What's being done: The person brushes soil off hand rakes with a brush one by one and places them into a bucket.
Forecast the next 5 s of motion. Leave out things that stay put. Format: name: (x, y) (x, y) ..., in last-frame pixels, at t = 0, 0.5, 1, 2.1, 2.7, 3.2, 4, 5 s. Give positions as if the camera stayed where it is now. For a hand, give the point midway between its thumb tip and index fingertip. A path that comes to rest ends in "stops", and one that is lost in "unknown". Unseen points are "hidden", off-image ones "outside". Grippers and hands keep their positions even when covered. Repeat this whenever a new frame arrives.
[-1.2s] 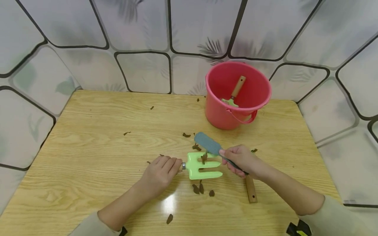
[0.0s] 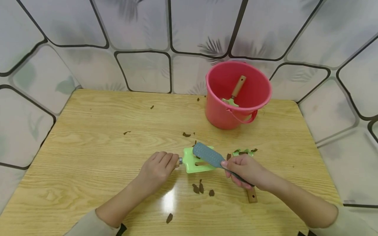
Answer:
blue-gray brush: (214, 159) (208, 175) (213, 158) (215, 160) (210, 178) (215, 166) (225, 148) (208, 182)
green three-pronged garden fork with wooden handle: (185, 161) (187, 163) (190, 171) (188, 166) (185, 165) (186, 172) (186, 169) (185, 163)
left hand: (178, 159) (183, 160) (182, 166) (179, 162) (178, 162) (178, 167) (177, 165) (177, 159)
right hand: (225, 170) (219, 185) (223, 168) (226, 172) (221, 187) (226, 176) (232, 161) (220, 193)

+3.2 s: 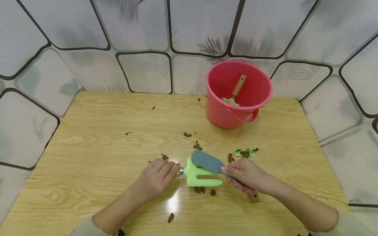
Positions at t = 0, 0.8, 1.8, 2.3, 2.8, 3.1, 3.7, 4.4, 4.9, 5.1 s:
blue-gray brush: (215, 165) (225, 148) (208, 182) (211, 171) (218, 160) (230, 153) (220, 155) (203, 172) (220, 142) (223, 140)
green three-pronged garden fork with wooden handle: (186, 171) (185, 169) (185, 162) (184, 169) (179, 165) (168, 158) (173, 158) (177, 163) (175, 169) (171, 168)
left hand: (178, 167) (176, 165) (177, 159) (178, 165) (171, 162) (162, 157) (166, 157) (171, 160) (169, 166) (164, 165)
right hand: (226, 175) (232, 161) (220, 192) (222, 181) (229, 170) (239, 164) (230, 167) (215, 181) (227, 153) (230, 151)

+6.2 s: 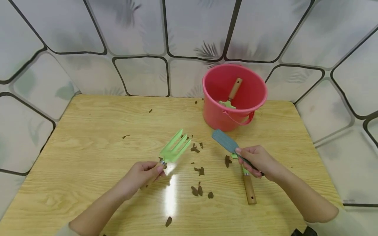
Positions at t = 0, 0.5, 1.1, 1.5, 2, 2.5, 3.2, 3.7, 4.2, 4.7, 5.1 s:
blue-gray brush: (232, 146) (238, 151) (253, 163) (260, 165) (260, 167) (260, 167) (263, 160) (272, 155) (276, 152) (279, 151) (279, 152)
green three-pronged garden fork with wooden handle: (165, 159) (172, 137) (184, 109) (199, 91) (225, 93) (232, 104) (236, 103) stops
left hand: (164, 168) (171, 146) (180, 119) (194, 102) (213, 89) (224, 102) (230, 117) (228, 148) (237, 167) (246, 180) (252, 186)
right hand: (238, 157) (245, 163) (260, 175) (268, 177) (268, 179) (267, 180) (270, 173) (278, 168) (281, 164) stops

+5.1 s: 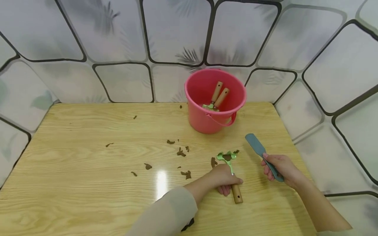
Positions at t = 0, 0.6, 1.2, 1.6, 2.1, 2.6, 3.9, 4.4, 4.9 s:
blue-gray brush: (260, 151) (257, 151) (260, 149) (259, 152) (247, 157) (229, 164) (202, 165) (184, 159) (193, 148)
green claw hand rake with wooden handle: (233, 175) (233, 174) (225, 172) (217, 172) (197, 176) (182, 178) (182, 183) (186, 182) (190, 185)
left hand: (237, 185) (233, 185) (231, 176) (224, 175) (202, 180) (188, 181) (190, 190) (196, 192) (196, 190)
right hand: (262, 160) (258, 160) (261, 159) (261, 162) (253, 167) (238, 174) (210, 172) (194, 164) (203, 158)

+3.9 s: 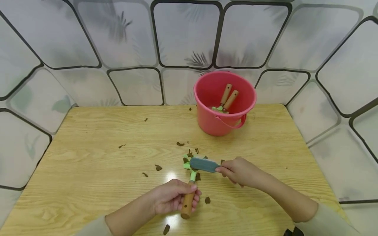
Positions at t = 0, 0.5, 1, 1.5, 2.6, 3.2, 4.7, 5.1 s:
blue-gray brush: (211, 167) (193, 160) (202, 150) (225, 174) (226, 150) (229, 171) (198, 176) (197, 157)
green claw hand rake with wooden handle: (191, 184) (195, 184) (199, 186) (191, 182) (186, 191) (185, 189) (193, 195) (195, 185)
left hand: (199, 191) (205, 194) (205, 192) (196, 186) (189, 198) (190, 196) (200, 201) (202, 192)
right hand: (220, 174) (203, 166) (212, 160) (235, 182) (234, 160) (240, 180) (206, 182) (205, 167)

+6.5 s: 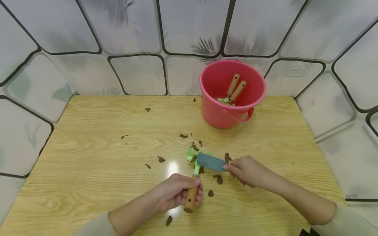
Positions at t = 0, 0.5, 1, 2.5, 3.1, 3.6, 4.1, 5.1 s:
blue-gray brush: (218, 164) (194, 155) (203, 143) (236, 159) (238, 157) (232, 165) (225, 170) (205, 153)
green claw hand rake with wooden handle: (196, 177) (208, 183) (202, 182) (186, 175) (181, 168) (178, 163) (179, 158) (174, 159)
left hand: (203, 185) (213, 191) (208, 190) (191, 185) (181, 166) (177, 159) (179, 154) (174, 157)
right hand: (227, 173) (206, 163) (214, 154) (246, 171) (247, 169) (241, 176) (235, 181) (213, 165)

